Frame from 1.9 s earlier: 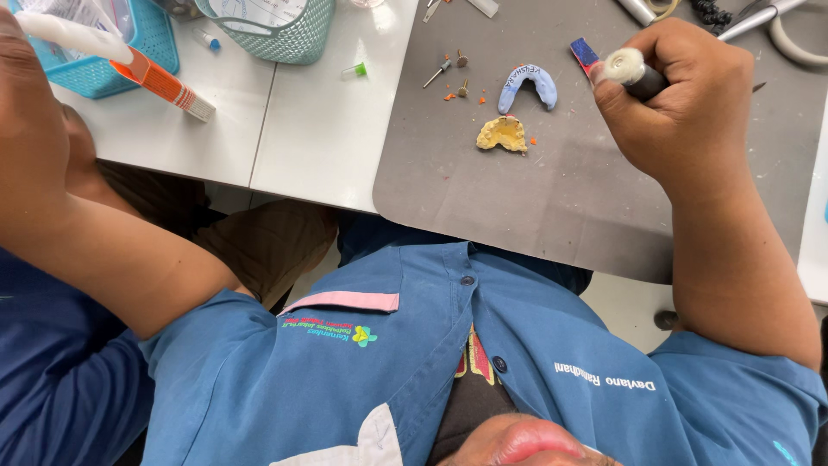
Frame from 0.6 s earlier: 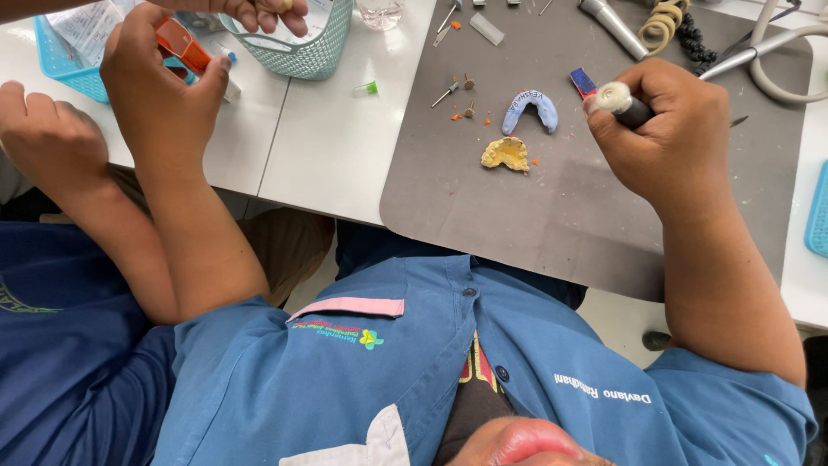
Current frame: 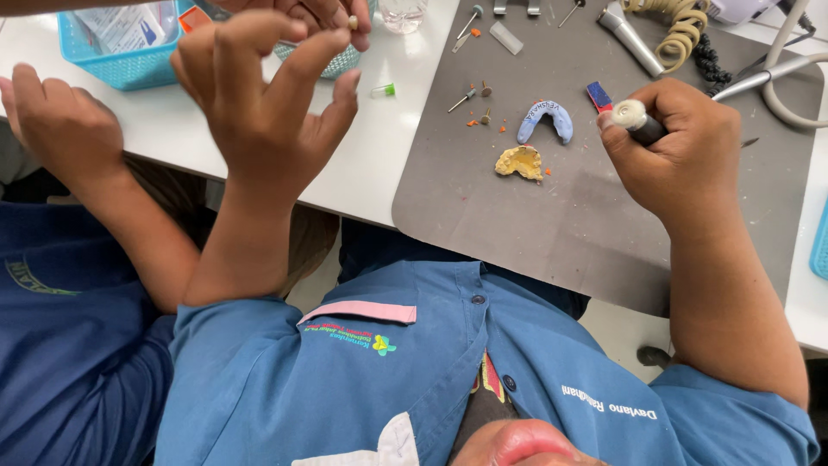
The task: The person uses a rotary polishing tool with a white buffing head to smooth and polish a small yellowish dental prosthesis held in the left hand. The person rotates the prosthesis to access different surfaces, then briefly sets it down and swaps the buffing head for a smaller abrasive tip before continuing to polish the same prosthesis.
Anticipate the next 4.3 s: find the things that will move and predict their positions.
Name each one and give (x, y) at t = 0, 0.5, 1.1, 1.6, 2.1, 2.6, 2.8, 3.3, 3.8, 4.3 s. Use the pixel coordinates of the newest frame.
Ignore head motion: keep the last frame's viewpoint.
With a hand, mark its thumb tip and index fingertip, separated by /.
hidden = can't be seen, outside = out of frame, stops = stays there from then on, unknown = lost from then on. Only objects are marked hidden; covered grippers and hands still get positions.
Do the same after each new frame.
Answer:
black rotary handpiece: (647, 128) (651, 133) (641, 136) (645, 142) (646, 141) (641, 137) (637, 137) (629, 136) (620, 146) (662, 205)
white buffing head: (629, 113) (633, 119) (620, 123) (619, 131) (620, 130) (614, 125) (611, 124) (603, 125) (594, 135) (658, 249)
small yellowish dental prosthesis: hidden hidden hidden hidden hidden hidden hidden (456, 77) (469, 102) (588, 161)
left hand: (331, 76)/(328, 58) (336, 28)/(316, 26) outside (303, 7)/(312, 10) (469, 191)/(470, 181) (450, 150)/(453, 133) (452, 124)/(475, 96) (434, 90)/(448, 74) (469, 105)/(470, 87) (574, 171)/(575, 155)
right hand: (611, 119)/(629, 120) (612, 125)/(629, 127) (605, 129)/(623, 131) (607, 134)/(632, 129) (609, 133)/(633, 128) (603, 131)/(628, 129) (605, 133)/(626, 131) (597, 134)/(618, 130) (586, 145)/(609, 136) (591, 182)/(620, 157)

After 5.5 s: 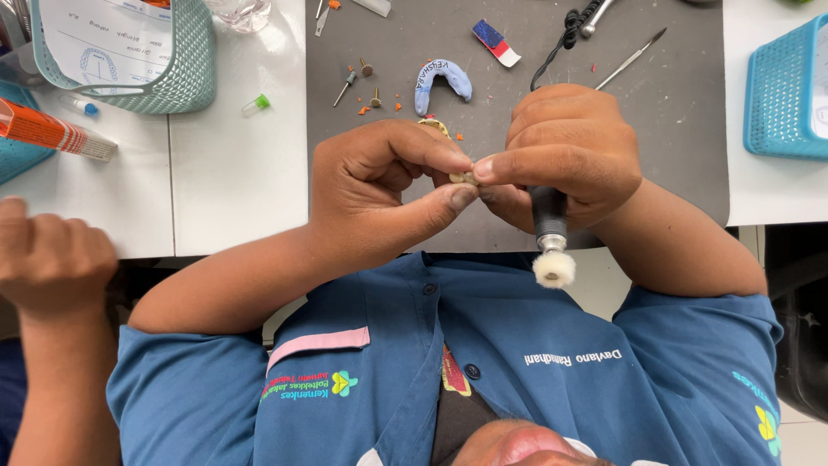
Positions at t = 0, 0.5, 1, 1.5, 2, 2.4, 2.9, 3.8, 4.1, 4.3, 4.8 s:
black rotary handpiece: (549, 207) (556, 212) (546, 108) (528, 122) (521, 124) (522, 125) (520, 125) (496, 32) (474, 51) (475, 55) (514, 16)
white buffing head: (554, 269) (554, 272) (507, 118) (487, 134) (478, 137) (479, 138) (476, 137) (429, 4) (408, 34) (407, 38) outside
small yellowish dental prosthesis: (464, 177) (482, 167) (459, 132) (456, 141) (455, 144) (455, 146) (453, 146) (387, 117) stops
left hand: (461, 195)/(455, 178) (473, 184)/(473, 156) (455, 146)/(437, 124) (454, 152)/(440, 132) (457, 146)/(440, 132) (454, 149)/(437, 137) (453, 149)/(433, 139) (408, 80)/(393, 24) (426, 61)/(409, 9) (426, 60)/(409, 14) (435, 82)/outside
right hand: (465, 187)/(481, 169) (479, 181)/(505, 167) (475, 158)/(547, 100) (463, 163)/(540, 121) (463, 160)/(539, 118) (461, 162)/(538, 113) (459, 163)/(540, 114) (495, 64)/(491, 7) (479, 79)/(467, 26) (482, 84)/(468, 31) (491, 50)/(514, 2)

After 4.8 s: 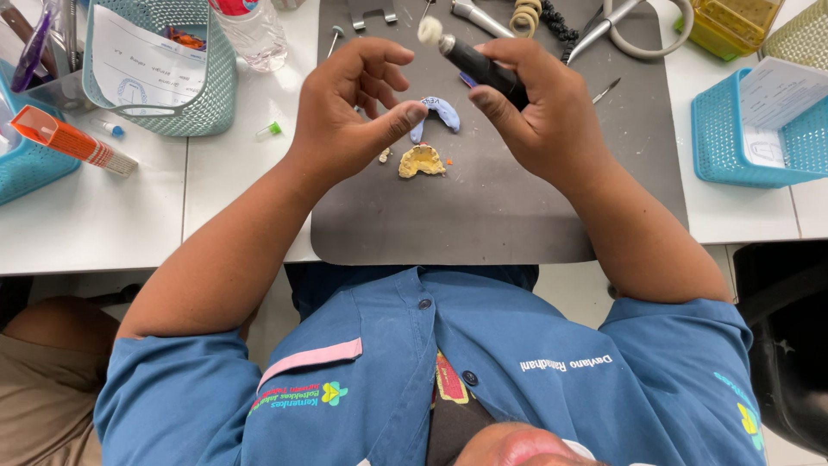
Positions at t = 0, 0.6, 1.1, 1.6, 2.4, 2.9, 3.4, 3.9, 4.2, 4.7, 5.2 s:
black rotary handpiece: (486, 70) (385, 166) (455, 115) (467, 65) (470, 78) (458, 104) (458, 109) (456, 109) stops
white buffing head: (430, 30) (320, 172) (387, 84) stops
abrasive disc tip with gold shank: (367, 112) (367, 112) (367, 112) (367, 112) (375, 53) (365, 91) (375, 101) (376, 105) (368, 98) (372, 101) (388, 102)
left hand: (423, 120)/(406, 57) (453, 162)/(480, 119) (389, 115)/(406, 66) (339, 42)/(343, 51) (372, 63)/(368, 63) (349, 88)/(363, 93) (361, 96)/(372, 104) (362, 100)/(374, 109) (356, 97)/(368, 106) (360, 96)/(372, 106) (382, 100)/(393, 79)
right hand: (469, 96)/(486, 59) (425, 169)/(410, 144) (438, 152)/(460, 138) (463, 95)/(477, 75) (475, 95)/(493, 67) (453, 130)/(483, 92) (449, 137)/(479, 96) (451, 135)/(481, 96) (452, 131)/(482, 93) (449, 130)/(479, 94) (448, 132)/(476, 95)

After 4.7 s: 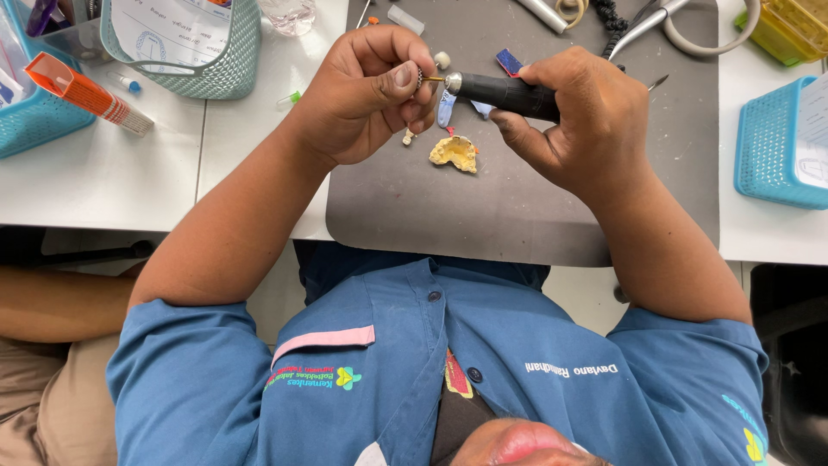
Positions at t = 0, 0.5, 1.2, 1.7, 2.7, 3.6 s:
black rotary handpiece: (507, 95) (501, 94) (555, 36) (501, 97) (496, 98) (495, 92)
abrasive disc tip with gold shank: (422, 78) (436, 80) (440, 84) (442, 87) (436, 81) (432, 69)
left hand: (409, 70)/(419, 83) (432, 77)/(443, 55) (379, 24)/(403, 20) (457, 108)/(456, 70) (450, 102)/(449, 70) (444, 93)/(443, 64)
right hand: (496, 117)/(534, 81) (495, 119)/(531, 81) (567, 51)/(568, 55) (498, 117)/(531, 92) (505, 110)/(520, 100) (489, 118)/(527, 86)

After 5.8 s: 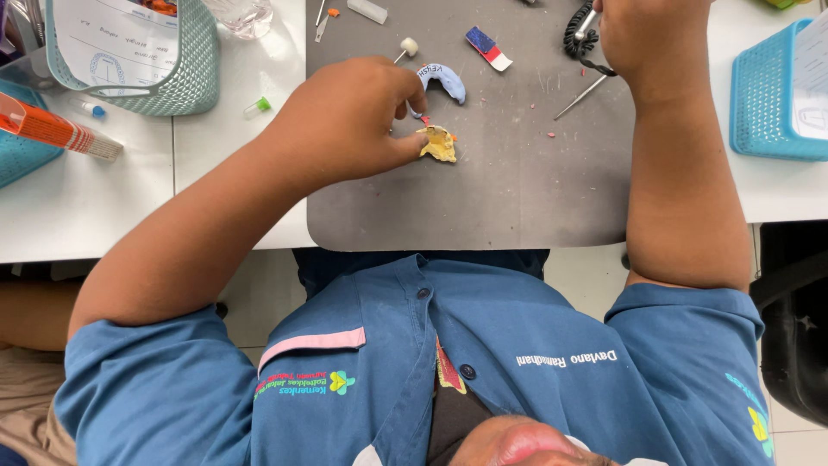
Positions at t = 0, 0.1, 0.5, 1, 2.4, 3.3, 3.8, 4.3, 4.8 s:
black rotary handpiece: hidden hidden (572, 14) (510, 68) (516, 114) (520, 149) (507, 172) (516, 147) (499, 144)
small yellowish dental prosthesis: hidden hidden (388, 132) (424, 113) (459, 126) (461, 142) (453, 135) (436, 139) (442, 153)
abrasive disc tip with gold shank: hidden hidden hidden (486, 17) (518, 63) (526, 143) (495, 198) (512, 161) (465, 146)
left hand: (411, 129)/(407, 104) (398, 119)/(395, 96) (376, 139)/(391, 122) (418, 122)/(412, 109) (446, 145)/(439, 124) (447, 152)/(449, 131) (441, 147)/(446, 132) (436, 153)/(430, 139) (443, 167)/(421, 160)

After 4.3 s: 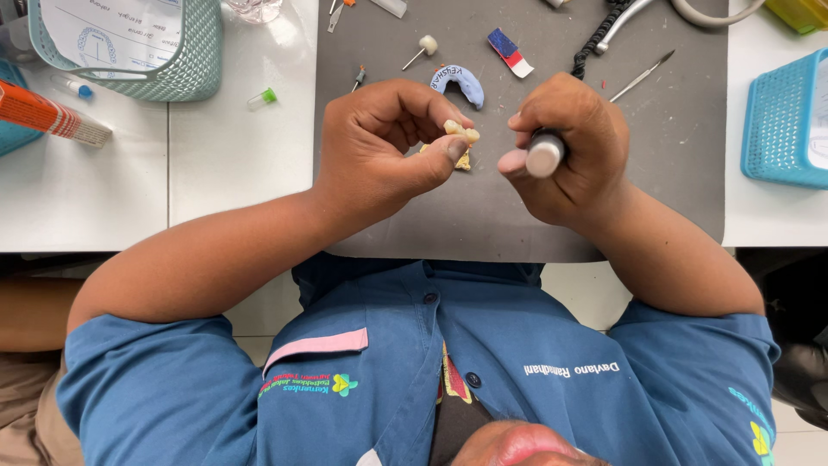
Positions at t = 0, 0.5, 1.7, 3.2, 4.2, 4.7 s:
black rotary handpiece: (547, 146) (523, 139) (515, 154) (513, 162) stops
small yellowish dental prosthesis: (461, 131) (465, 146) (464, 158) (464, 167) stops
abrasive disc tip with gold shank: (542, 160) (486, 139) (475, 159) (477, 170) stops
left hand: (460, 146)/(455, 131) (465, 161)/(443, 152) (468, 167)/(447, 162) (464, 175)/(448, 168) stops
right hand: (492, 160)/(520, 120) (463, 175)/(524, 141) (461, 184)/(521, 154) (460, 189)/(518, 160) stops

